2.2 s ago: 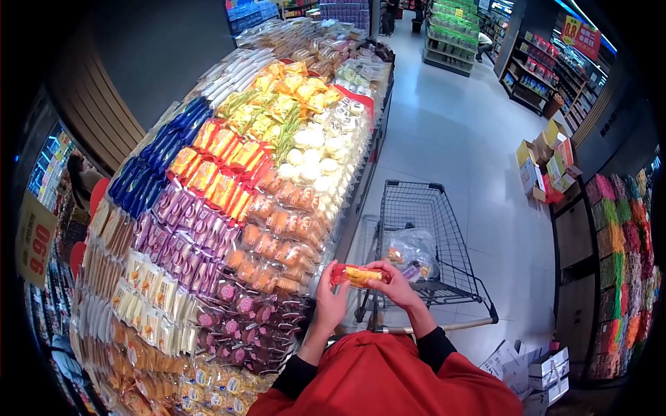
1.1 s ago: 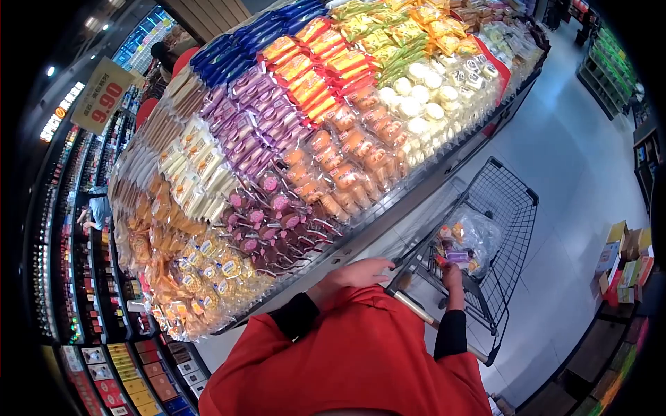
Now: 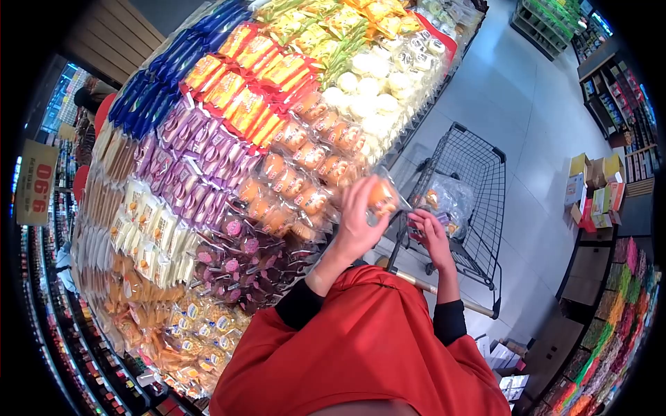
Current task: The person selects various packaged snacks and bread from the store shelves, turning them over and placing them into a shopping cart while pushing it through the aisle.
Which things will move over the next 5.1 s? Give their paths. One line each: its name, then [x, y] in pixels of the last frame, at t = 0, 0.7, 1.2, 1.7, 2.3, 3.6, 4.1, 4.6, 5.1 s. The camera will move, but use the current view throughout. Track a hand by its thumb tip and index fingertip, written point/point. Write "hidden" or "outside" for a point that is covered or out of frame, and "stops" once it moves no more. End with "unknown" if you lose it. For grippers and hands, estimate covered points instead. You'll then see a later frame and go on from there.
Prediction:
black wire shopping cart: [458, 210] [458, 210] [464, 207] [462, 201] [477, 198] [515, 181] [505, 187] [496, 185] [484, 188]
brown bun in clear wrapper: [382, 198] [392, 234] [451, 230] hidden hidden hidden hidden hidden hidden
round white cake in clear wrapper: [334, 98] [334, 98] [334, 98] [334, 98] [360, 88] [454, 190] [459, 200] [448, 206] [458, 168]
left hand: [381, 212]/[374, 178] [386, 237]/[400, 216] [390, 266]/[391, 254] [398, 148]/[395, 129] [386, 102]/[376, 76] [452, 189]/[465, 175] [435, 241]/[433, 227] [434, 243]/[432, 231] [394, 82]/[384, 64]
right hand: [426, 220]/[417, 213] [394, 240]/[399, 221] [449, 229]/[454, 223] [445, 223]/[445, 217] [447, 223]/[445, 219] [472, 200]/[478, 186] [469, 204]/[471, 191] [457, 209]/[456, 200] [457, 211]/[456, 202]

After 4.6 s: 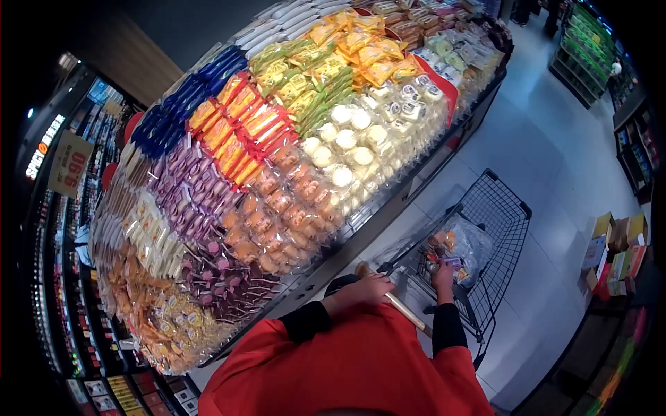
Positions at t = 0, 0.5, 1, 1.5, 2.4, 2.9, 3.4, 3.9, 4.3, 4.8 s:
black wire shopping cart: [468, 255] [471, 252] [481, 241] [491, 239] [495, 226] [500, 237] [498, 227] [490, 233] stops
round white cake in clear wrapper: [434, 264] [454, 225] stops
green and yellow snack packet: hidden [313, 97] [320, 66] [343, 51] [467, 238] [469, 270] [463, 269] [487, 269] stops
left hand: [388, 302]/[391, 290] [353, 140]/[344, 121] [336, 79]/[325, 59] [346, 61]/[336, 40] [434, 246]/[438, 233] [420, 261]/[418, 252] [426, 241]/[428, 233] [397, 81]/[393, 64] [387, 70]/[388, 63] [384, 65]/[383, 65]
right hand: [437, 269]/[438, 260] [437, 271]/[439, 262] [443, 262]/[444, 260] [449, 253]/[449, 250] [475, 232]/[487, 223] [484, 265]/[488, 259] [467, 266]/[467, 257] [471, 261]/[471, 253] [477, 248]/[477, 246] [477, 246]/[477, 245]

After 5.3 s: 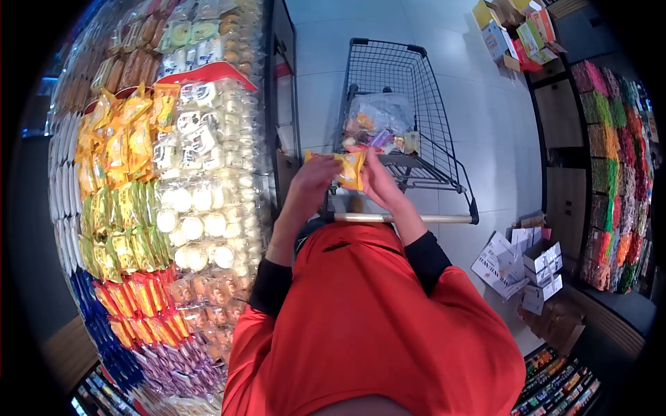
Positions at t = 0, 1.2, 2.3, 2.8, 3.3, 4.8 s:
black wire shopping cart: [395, 127] [395, 127] [395, 127] [387, 109] [399, 87] [367, 44]
orange-yellow snack packet: [343, 170] [392, 151] hidden hidden [388, 72] [388, 72]
square white cake with dark label: [201, 141] [200, 139] [326, 121] [392, 137] [387, 114] hidden
brown layered bread in clear wrapper: hidden hidden hidden hidden [133, 68] [115, 66]
left hand: [327, 175]/[335, 163] [213, 145]/[183, 138] [311, 137]/[301, 106] [354, 193]/[348, 176] [363, 164]/[357, 158] [128, 65]/[122, 61]
right hand: [368, 151]/[349, 150] [384, 164]/[376, 157] [323, 123]/[329, 104] [395, 147]/[391, 137] [393, 129]/[386, 125] [353, 63]/[352, 65]

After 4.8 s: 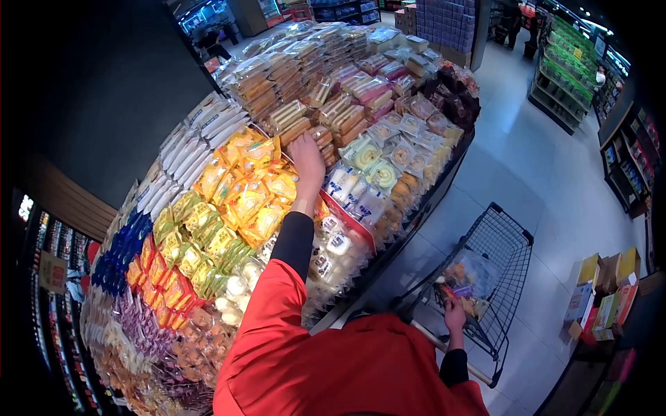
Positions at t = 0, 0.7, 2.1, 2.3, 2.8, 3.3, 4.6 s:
brown layered bread in clear wrapper: [302, 133] [427, 228] [457, 295] [457, 291] [463, 275] [484, 249] [484, 249]
white cake roll in blue-printed wrapper: [370, 206] [370, 206] [374, 201] [372, 201] [371, 192] [436, 261] [462, 286]
left hand: [311, 147]/[310, 135] [417, 236]/[419, 220] [381, 215]/[375, 195] [380, 217]/[372, 193] [381, 206]/[355, 182] [428, 273]/[431, 243] [427, 286]/[431, 273]
right hand: [449, 301]/[447, 299] [462, 279]/[459, 274] [456, 295]/[456, 289] [454, 297]/[455, 289] [457, 284]/[460, 276] [448, 257]/[447, 245] [458, 295]/[456, 293]

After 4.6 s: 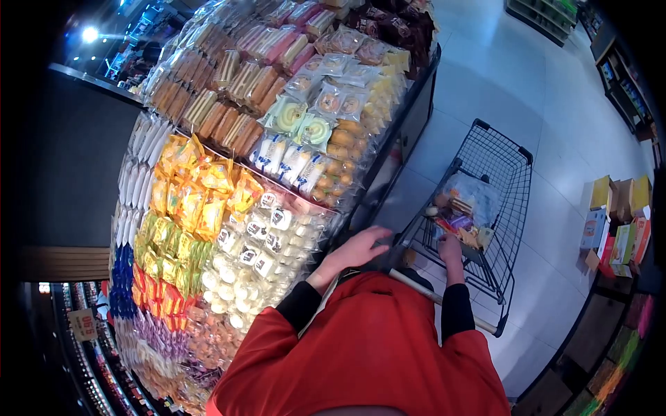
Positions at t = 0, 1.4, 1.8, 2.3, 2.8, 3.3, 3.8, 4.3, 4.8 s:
black wire shopping cart: [477, 211] [477, 211] [477, 211] [491, 180] [494, 171] [495, 170] [495, 162] stops
round pastry in translucent wrapper: hidden [401, 164] [409, 167] [466, 176] [467, 188] hidden hidden hidden hidden
pink layered cake in clear wrapper: hidden [280, 46] [280, 46] [280, 46] [280, 46] [285, 44] [279, 49] [413, 85] [441, 166]
left hand: [385, 247]/[389, 230] [387, 159]/[387, 147] [399, 167]/[399, 155] [427, 217]/[434, 208] [437, 216]/[437, 215] [302, 47]/[291, 33] [282, 41]/[274, 32] [400, 78]/[394, 59] [433, 162]/[432, 137]
right hand: [442, 242]/[441, 239] [425, 177]/[424, 167] [412, 169]/[414, 156] [467, 185]/[474, 174] [465, 200]/[464, 189] [470, 185]/[471, 176] [473, 182]/[474, 178] [463, 144]/[460, 140] [454, 157]/[459, 148]

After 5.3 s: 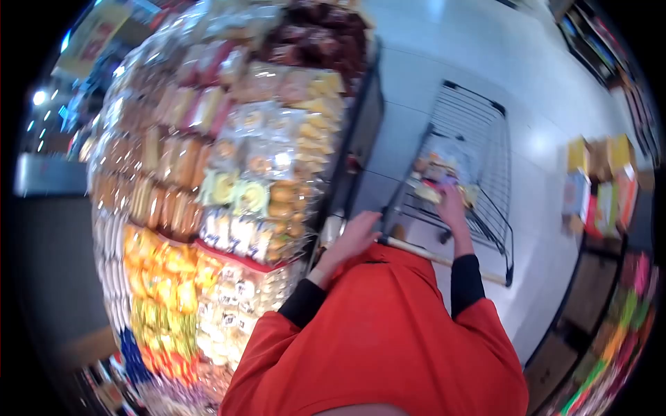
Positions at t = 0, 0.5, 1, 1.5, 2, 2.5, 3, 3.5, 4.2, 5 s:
black wire shopping cart: [460, 175] [459, 172] [455, 160] [455, 146] [466, 140] [479, 136] [480, 143] [468, 134] [467, 141] [463, 133]
pink layered cake in clear wrapper: [430, 192] [432, 193] [437, 175] [442, 158] [442, 158] [442, 158] [442, 158] hidden hidden hidden
dark maroon snack packet: [282, 55] [282, 55] [279, 43] [278, 41] [298, 35] [414, 158] [438, 164] [443, 159] [443, 149] [443, 149]
left hand: [378, 235]/[379, 215] [361, 201]/[359, 184] [295, 51]/[289, 39] [284, 46]/[280, 42] [319, 33]/[309, 23] [413, 158]/[412, 143] [410, 190]/[414, 175] [408, 191]/[411, 183] [267, 21]/[256, 13] [249, 20]/[231, 15]
right hand: [441, 201]/[439, 191] [440, 204]/[437, 194] [445, 197]/[442, 189] [443, 175]/[444, 173] [444, 167]/[444, 164] [429, 157]/[428, 149] [447, 168]/[454, 158] [446, 165]/[448, 156] [449, 173]/[450, 156] [449, 164]/[447, 158]

